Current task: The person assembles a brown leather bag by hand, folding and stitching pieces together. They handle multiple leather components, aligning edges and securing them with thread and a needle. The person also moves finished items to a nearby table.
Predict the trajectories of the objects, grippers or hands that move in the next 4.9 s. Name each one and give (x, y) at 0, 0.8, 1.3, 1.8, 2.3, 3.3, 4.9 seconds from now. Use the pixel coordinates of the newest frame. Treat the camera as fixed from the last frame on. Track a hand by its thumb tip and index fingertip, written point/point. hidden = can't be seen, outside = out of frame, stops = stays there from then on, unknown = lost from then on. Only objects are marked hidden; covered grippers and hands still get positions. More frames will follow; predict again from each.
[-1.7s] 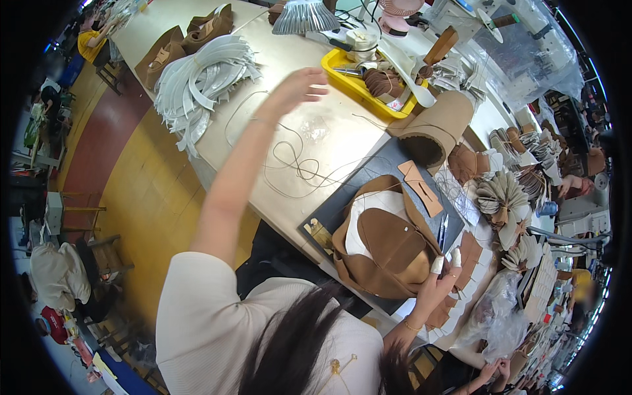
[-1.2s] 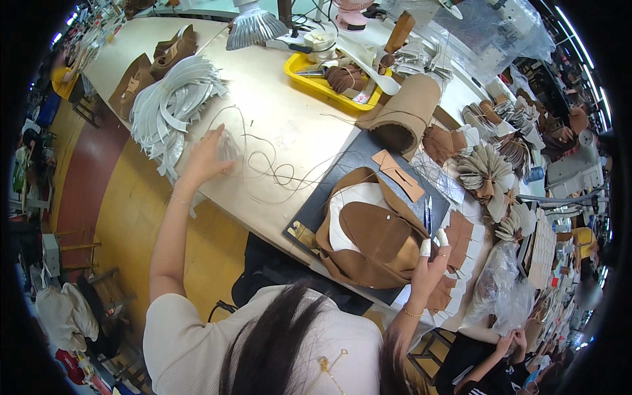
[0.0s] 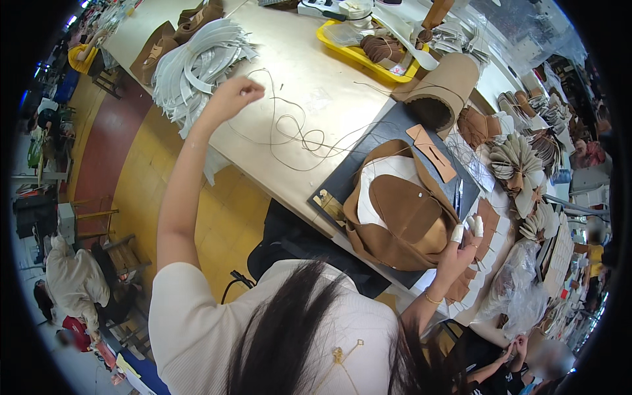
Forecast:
slotted brown leather strap: (433, 154) (433, 154) (433, 154) (433, 154) (437, 161) (384, 76) (303, 135)
slotted brown leather strap: (430, 152) (430, 152) (430, 152) (430, 152) (435, 162) (381, 76) (304, 135)
left hand: (263, 96)/(261, 89) (312, 127)/(308, 126) (507, 187)/(507, 179) (544, 205)/(545, 186) (427, 155)/(430, 149) (385, 67)/(400, 69) (306, 152)/(308, 118)
right hand: (461, 227)/(476, 218) (454, 257)/(473, 249) (452, 286)/(467, 281) (458, 293)/(469, 287) (478, 259)/(488, 236) (460, 251)/(476, 242) unknown

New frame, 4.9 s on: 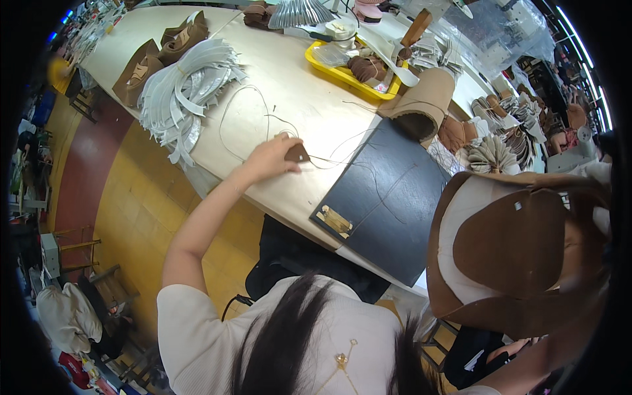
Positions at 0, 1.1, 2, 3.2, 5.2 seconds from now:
slotted brown leather strap: (296, 154) (192, 178) hidden (357, 221) (415, 167)
slotted brown leather strap: (296, 154) (192, 178) hidden (359, 222) (418, 170)
needle with long brown thread: (331, 163) (331, 163) (331, 163) (356, 168) (453, 252)
left hand: (301, 171)/(300, 137) (206, 159)/(205, 154) (423, 318)/(418, 313) (355, 232)/(354, 220) (388, 268)/(376, 275)

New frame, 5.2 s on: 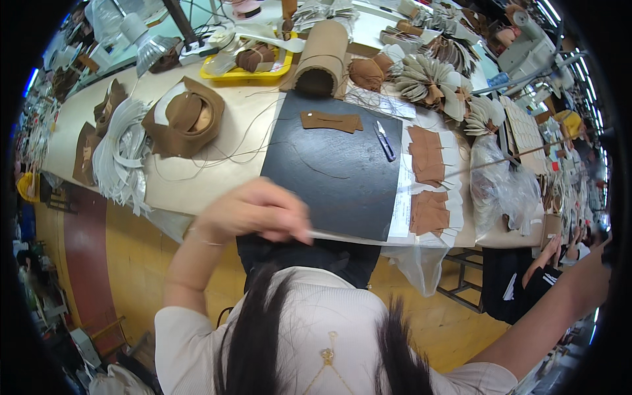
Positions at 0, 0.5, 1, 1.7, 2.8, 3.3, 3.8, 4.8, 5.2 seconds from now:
brown leather upper with white lining: (184, 117) (184, 117) (184, 117) (184, 117) (184, 117) (184, 117) (182, 117) (182, 115) (119, 122)
slotted brown leather strap: (332, 121) (332, 121) (332, 121) (332, 121) (342, 121) hidden hidden hidden (77, 146)
needle with long brown thread: (415, 188) (312, 182) (317, 261) (413, 154) (353, 165) (313, 166) stops
left hand: (295, 228)/(296, 241) (103, 198)/(109, 198) (135, 169)/(137, 174) (320, 140)/(312, 146) (328, 131)/(325, 125) (209, 120)/(208, 116) (215, 131)/(210, 126) (193, 124)/(183, 126) (75, 136)/(78, 130)

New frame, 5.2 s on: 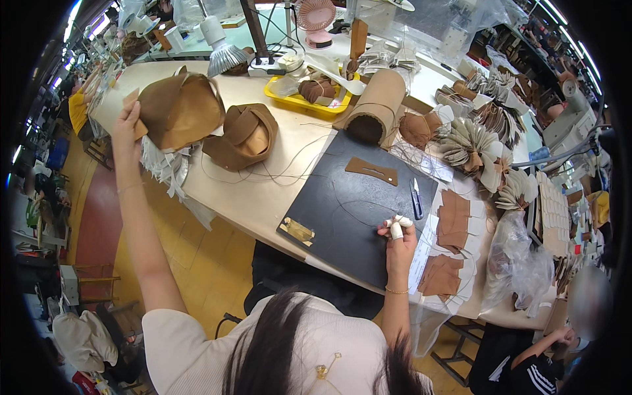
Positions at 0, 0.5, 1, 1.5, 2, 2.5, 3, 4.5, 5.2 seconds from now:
brown leather upper with white lining: (180, 109) (239, 214) (363, 212) (363, 212) (365, 215) (356, 219) (329, 226) (332, 229) (336, 228)
slotted brown leather strap: (135, 114) (147, 87) (300, 171) (332, 223) (373, 298) (354, 260) (342, 257) (354, 216) (361, 212)
needle with long brown thread: (344, 205) (359, 213) (425, 240) (389, 236) (419, 282) (381, 248) (358, 244) (361, 222) (352, 215)
left hand: (136, 104)/(140, 99) (124, 170)/(145, 140) (297, 187)/(317, 163) (334, 210)/(361, 215) (344, 203)/(336, 197) (345, 216)/(354, 206) (329, 221)/(335, 214) (346, 221)/(344, 212) (346, 215)/(347, 206)
right hand: (394, 225)/(394, 219) (453, 243)/(453, 233) (454, 262)/(456, 253) (398, 234)/(393, 220) (422, 290)/(418, 276) (383, 244)/(376, 238) (362, 257)/(355, 248) (354, 238)/(354, 227) (353, 235)/(354, 220)

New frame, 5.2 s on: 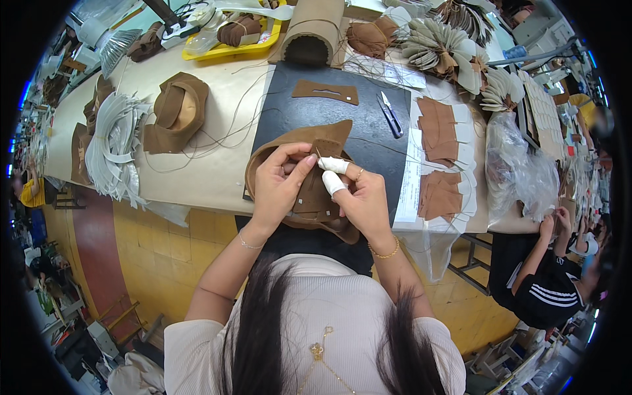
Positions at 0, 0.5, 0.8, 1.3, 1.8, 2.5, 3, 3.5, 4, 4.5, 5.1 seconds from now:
brown leather upper with white lining: (304, 178) (304, 178) (305, 181) (307, 183) (308, 184) (306, 184) (309, 184) (314, 187) (315, 188) (315, 188) (317, 193)
slotted brown leather strap: (328, 150) (327, 151) (329, 155) (338, 181) (340, 174) (326, 168) (338, 167) (347, 163) (348, 165) (351, 168) (367, 172)
needle with long brown thread: (319, 156) (318, 157) (323, 160) (343, 197) (331, 174) (324, 167) (338, 166) (344, 161) (345, 162) (361, 164) (378, 165)
left hand: (311, 159)/(310, 147) (310, 161)/(309, 149) (313, 161)/(312, 154) (309, 170)/(309, 154) (317, 173)/(318, 161) (315, 174)/(316, 163) (319, 154)/(328, 146) (322, 154)/(332, 138) (323, 148)/(333, 137) (322, 144)/(331, 136) (329, 147)/(336, 140)
right hand: (328, 179)/(323, 162) (328, 179)/(323, 162) (335, 178)/(328, 165) (351, 205)/(346, 200) (342, 197)/(334, 187) (334, 191)/(327, 182) (335, 190)/(334, 179) (338, 185)/(337, 174) (339, 186)/(337, 175) (341, 192)/(341, 180) (365, 190)/(355, 185)

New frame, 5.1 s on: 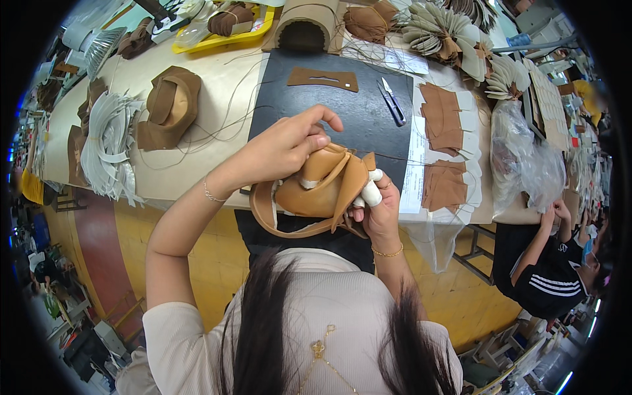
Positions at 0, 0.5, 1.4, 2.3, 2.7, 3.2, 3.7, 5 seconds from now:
brown leather upper with white lining: (316, 186) (321, 189) (308, 165) (303, 140) (286, 144) (275, 142) (275, 152) (262, 176)
slotted brown leather strap: (368, 163) (365, 160) (360, 154) (477, 198) (474, 188) (451, 170) (439, 166) (435, 169)
needle with long brown thread: (380, 156) (389, 158) (392, 157) (413, 156) (358, 175) (343, 167) (343, 170) hidden
left hand: (327, 137)/(335, 129) (324, 135)/(331, 130) (304, 113)/(311, 101) (265, 107)/(267, 118) (234, 134)/(249, 137) (225, 145)/(240, 158) (227, 155)/(238, 158) (222, 152)/(287, 149)
right hand: (366, 182)/(356, 177) (369, 175)/(358, 162) (360, 173)/(350, 164) (493, 226)/(484, 213) (494, 212)/(484, 197) (475, 195)/(460, 183) (458, 186)/(444, 179) (458, 190)/(442, 183)

